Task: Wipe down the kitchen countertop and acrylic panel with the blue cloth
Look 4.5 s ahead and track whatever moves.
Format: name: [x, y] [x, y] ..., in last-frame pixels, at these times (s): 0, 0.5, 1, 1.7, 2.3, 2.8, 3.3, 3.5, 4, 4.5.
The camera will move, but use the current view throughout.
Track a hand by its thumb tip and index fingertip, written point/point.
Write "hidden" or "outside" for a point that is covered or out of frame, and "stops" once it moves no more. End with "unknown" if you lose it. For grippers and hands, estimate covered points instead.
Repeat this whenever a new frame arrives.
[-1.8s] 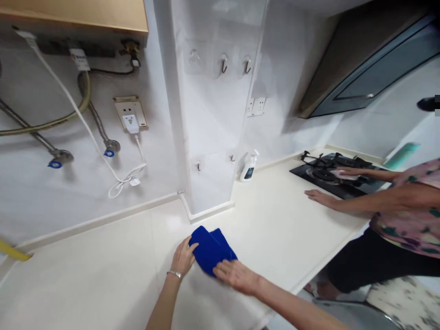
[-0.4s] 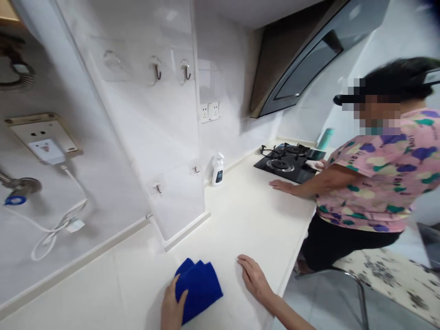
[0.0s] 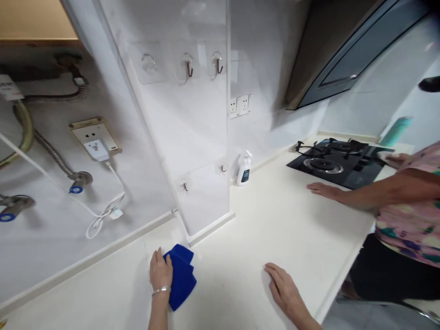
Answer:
blue cloth: [179, 274] [175, 263] [171, 232] [213, 280] outside outside [162, 237] [169, 237] [192, 284] [212, 301]
left hand: [166, 255]/[161, 249] [183, 260]/[174, 249] [177, 226]/[174, 219] [227, 283]/[216, 262] outside [116, 316]/[100, 319] [174, 230]/[164, 225] [179, 234]/[173, 226] [202, 285]/[198, 266] [192, 297]/[192, 277]
right hand: [273, 282]/[265, 270] [274, 285]/[266, 271] [276, 288]/[268, 274] [275, 284]/[266, 270] [280, 289]/[271, 276] [278, 289]/[269, 275] unknown

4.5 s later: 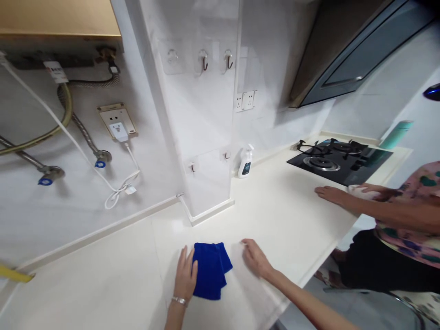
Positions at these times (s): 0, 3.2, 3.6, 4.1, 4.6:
blue cloth: [210, 270] [265, 238] [241, 246] [237, 218] [217, 238]
left hand: [193, 265]/[193, 250] [186, 257]/[179, 249] [190, 238]/[184, 230] stops
right hand: [248, 252]/[241, 244] [252, 241]/[254, 227] [234, 253]/[229, 235] [230, 216]/[229, 208] [207, 244]/[206, 228]

